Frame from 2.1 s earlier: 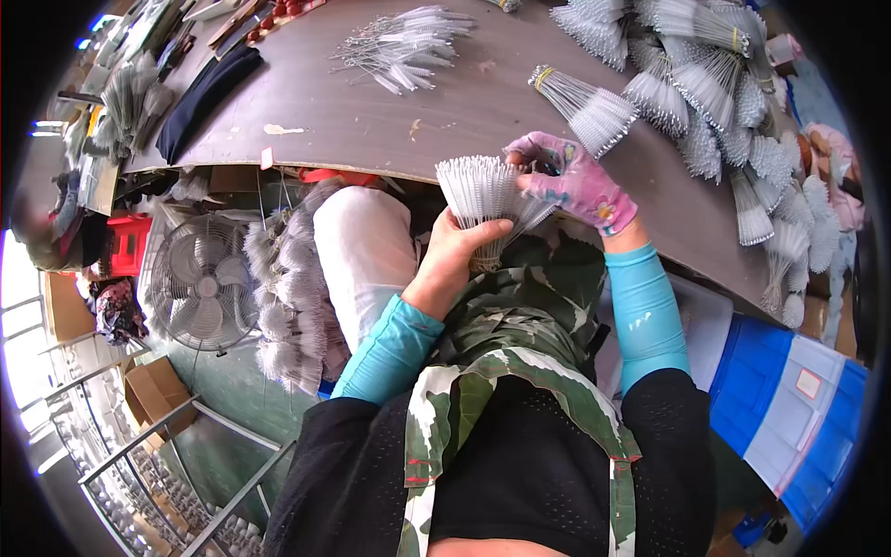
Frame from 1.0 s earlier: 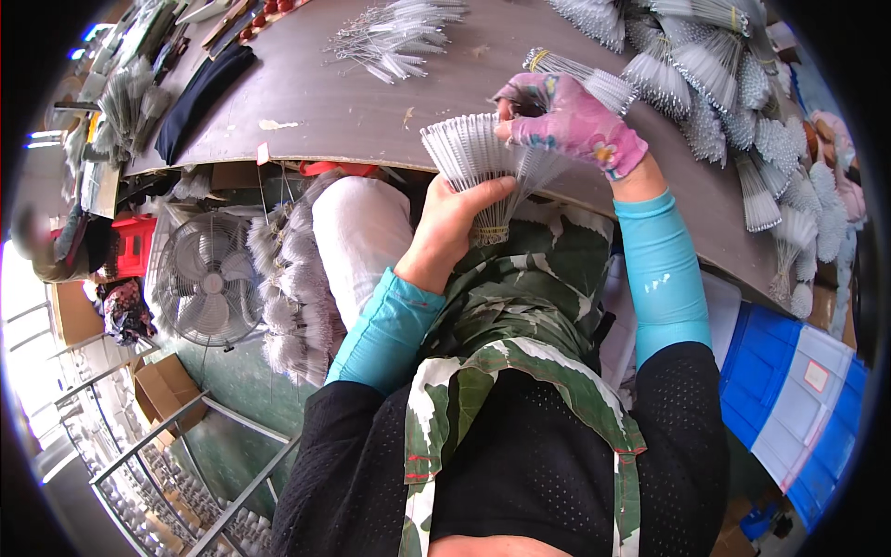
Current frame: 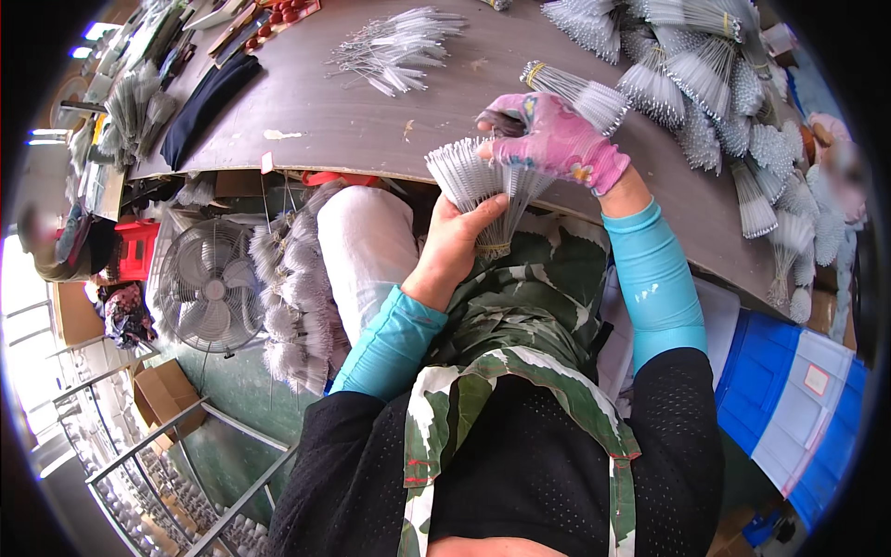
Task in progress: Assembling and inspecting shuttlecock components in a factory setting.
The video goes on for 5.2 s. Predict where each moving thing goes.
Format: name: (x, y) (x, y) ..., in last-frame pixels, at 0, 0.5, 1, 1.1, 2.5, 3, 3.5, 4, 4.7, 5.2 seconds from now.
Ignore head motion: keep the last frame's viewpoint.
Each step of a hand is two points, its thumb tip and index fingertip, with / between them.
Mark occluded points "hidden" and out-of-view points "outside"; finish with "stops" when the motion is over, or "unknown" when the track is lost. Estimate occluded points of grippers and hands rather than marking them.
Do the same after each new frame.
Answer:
banded bundle of white brushes: (487, 184) (498, 166) (529, 182) (542, 200) (566, 191) (573, 199) (575, 203) (581, 204) (565, 189) (501, 202)
small thread snips: (504, 124) (535, 109) (559, 122) (569, 128) (603, 129) (595, 145) (589, 153) (591, 157) hidden hidden
left hand: (504, 201)/(498, 170) (516, 182)/(505, 154) (549, 199)/(547, 169) (529, 205)/(556, 191) (578, 206)/(577, 175) (583, 218)/(590, 194) (579, 222)/(580, 183) (588, 227)/(586, 188) (536, 204)/(515, 188) (501, 201)/(550, 209)
right hand: (488, 146)/(495, 125) (516, 132)/(512, 119) (532, 148)/(537, 137) (543, 152)/(545, 144) (574, 158)/(577, 139) (577, 167)/(577, 147) (577, 175)/(584, 151) (589, 179)/(590, 154) (602, 181)/(583, 157) (540, 199)/(501, 175)

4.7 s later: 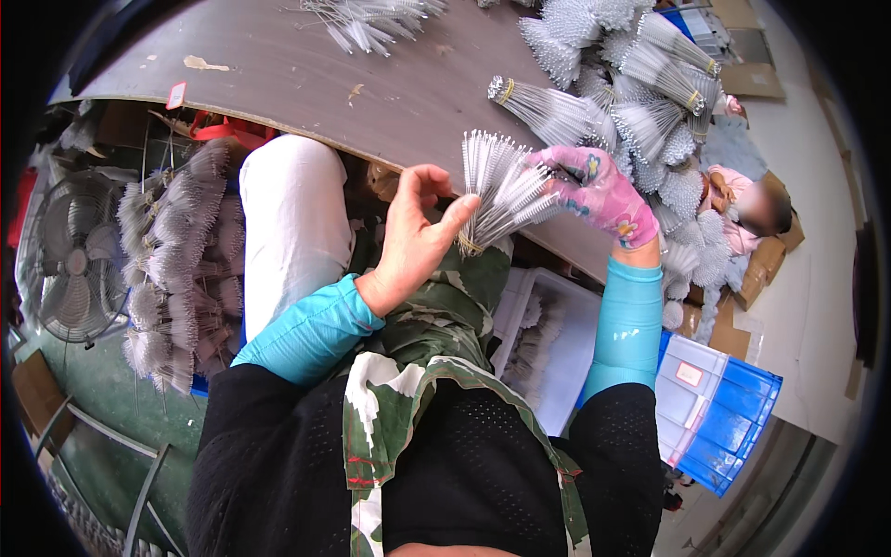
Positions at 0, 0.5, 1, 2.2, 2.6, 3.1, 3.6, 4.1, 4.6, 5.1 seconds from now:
banded bundle of white brushes: (501, 192) (453, 194) (219, 52) (64, 216) (74, 197) (127, 128) (142, 133) (185, 113) (337, 96) (459, 120)
left hand: (466, 200)/(447, 180) (448, 193)/(485, 209) (239, 84)/(216, 79) (130, 215)/(92, 208) (119, 207)/(102, 186) (156, 157)/(147, 130) (214, 198)/(217, 161) (249, 196)/(243, 134) (373, 188)/(334, 103) (466, 155)/(454, 76)
right hand: (541, 192)/(528, 167) (506, 201)/(479, 170) (272, 92)/(298, 19) (80, 225)/(84, 162) (109, 174)/(128, 116) (144, 131)/(176, 73) (165, 212)/(184, 91) (208, 135)/(259, 42) (412, 195)/(459, 96) (509, 100)/(521, 95)

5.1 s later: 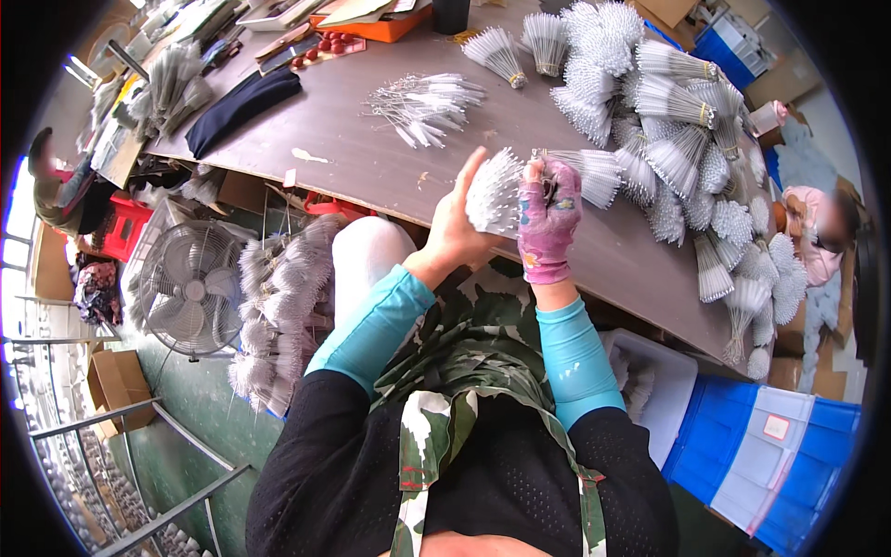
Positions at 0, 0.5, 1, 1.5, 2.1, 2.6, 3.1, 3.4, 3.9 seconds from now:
banded bundle of white brushes: (497, 195) (487, 194) (515, 263) (515, 283) (525, 295) (528, 298) (528, 298) (527, 292) (529, 289)
small thread snips: (548, 185) (477, 131) (555, 267) (563, 275) (571, 284) (560, 294) (555, 292) (565, 286) (569, 297)
left hand: (512, 223)/(490, 159) (519, 215)/(503, 178) (524, 304)/(527, 261) (521, 300)/(529, 266) (522, 297)/(524, 277) (516, 297)/(515, 282) (514, 300)/(518, 274) (518, 296)/(523, 273) (521, 298)/(523, 280)
right hand: (526, 171)/(537, 165) (474, 129)/(475, 114) (525, 309)/(535, 229) (510, 316)/(542, 242) (575, 293)/(575, 274) (558, 288)/(564, 314) (548, 293)/(561, 311) (572, 278)/(567, 305) (576, 298)/(568, 313)

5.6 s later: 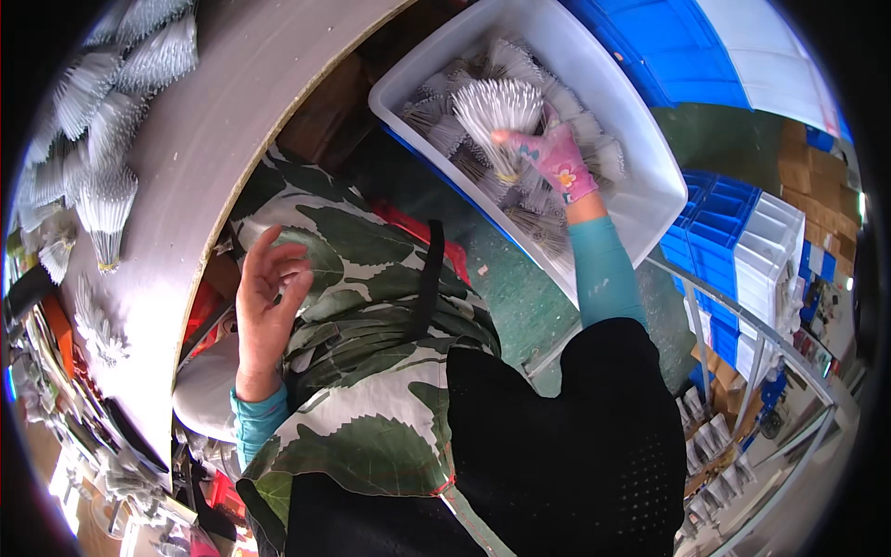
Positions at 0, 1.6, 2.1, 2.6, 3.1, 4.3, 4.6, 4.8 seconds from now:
banded bundle of white brushes: (106, 212) (106, 212) (129, 227) (162, 280) (137, 312) (242, 283) (245, 292) (246, 295)
small thread snips: hidden hidden hidden (131, 252) (73, 322) (190, 289) (193, 293) (191, 301)
left hand: (310, 278)/(281, 226) (265, 288)/(250, 266) (239, 304)/(215, 289) (178, 283)/(145, 274) (171, 281)/(137, 268) (251, 289)/(232, 283) (245, 291)/(222, 288) (245, 293)/(222, 290)
right hand: (494, 139)/(508, 106) (209, 119)/(200, 102) (146, 225)/(127, 194) (120, 282)/(143, 248) (71, 338)/(78, 315) (185, 303)/(187, 271) (196, 315)/(194, 280) (194, 325)/(196, 286)

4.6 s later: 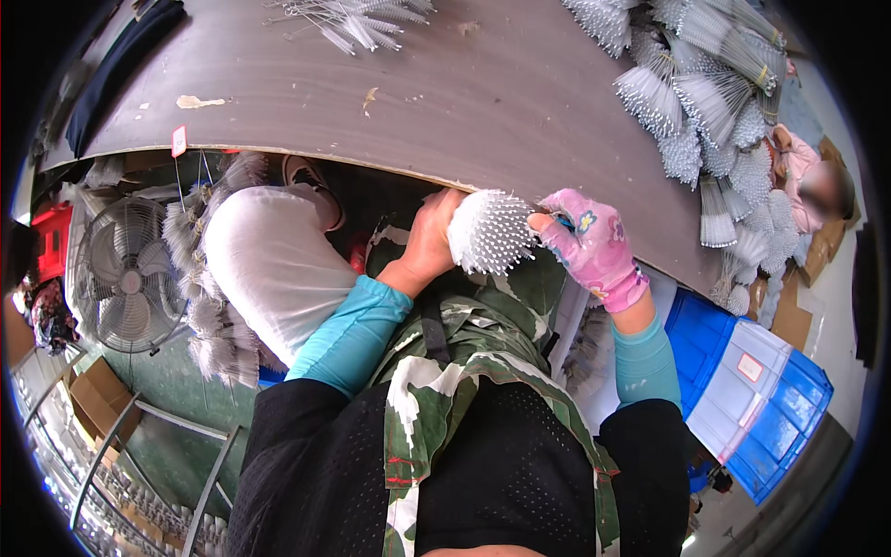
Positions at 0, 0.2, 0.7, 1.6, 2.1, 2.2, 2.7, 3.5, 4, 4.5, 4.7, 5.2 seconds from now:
banded bundle of white brushes: (491, 231) (490, 235) (491, 235) (495, 236) (457, 204) (445, 195) (426, 187) stops
small thread snips: (554, 217) (544, 215) (534, 212) (545, 198) (478, 151) (468, 135) (471, 155) (476, 184) (478, 182) (476, 217) stops
left hand: (483, 226)/(476, 196) (481, 227)/(473, 197) (483, 230)/(475, 199) (492, 249)/(490, 213) (465, 224)/(457, 182) (456, 218)/(446, 175) (439, 203)/(432, 170) (421, 201)/(411, 173) (427, 200)/(410, 171) stops
right hand: (532, 221)/(552, 209) (524, 222)/(547, 212) (518, 222)/(545, 209) (529, 211)/(520, 198) (464, 170)/(464, 144) (456, 141)/(459, 125) outside (475, 176)/(493, 196) (483, 175)/(494, 198) (478, 210)/(486, 234) (476, 210)/(485, 235) (475, 205)/(483, 229)

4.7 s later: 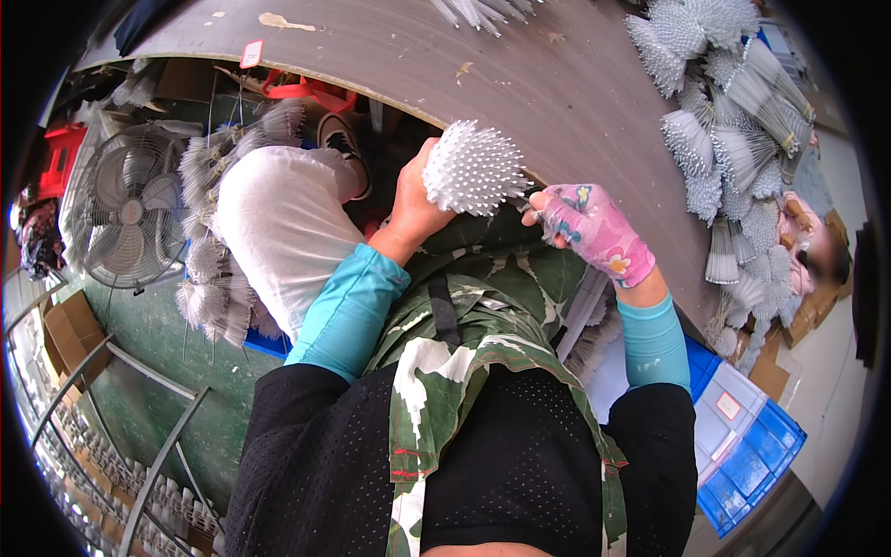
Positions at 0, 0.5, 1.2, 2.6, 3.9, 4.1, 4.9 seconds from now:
banded bundle of white brushes: (475, 167) (477, 167) (476, 167) (506, 294) (488, 355) stops
small thread snips: (530, 203) (531, 199) hidden hidden (568, 297) (568, 297) (575, 303)
left hand: (477, 183)/(462, 153) (479, 182)/(465, 152) (478, 183)/(465, 152) (490, 348)/(519, 275) (519, 327)/(527, 314) (520, 311)/(522, 313) (518, 318)/(517, 312)
right hand: (537, 196)/(534, 223) (537, 192)/(533, 216) (507, 152)/(532, 149) (536, 297)/(535, 281) (544, 301)/(542, 290) (546, 303)/(539, 294) (552, 314)/(547, 298)

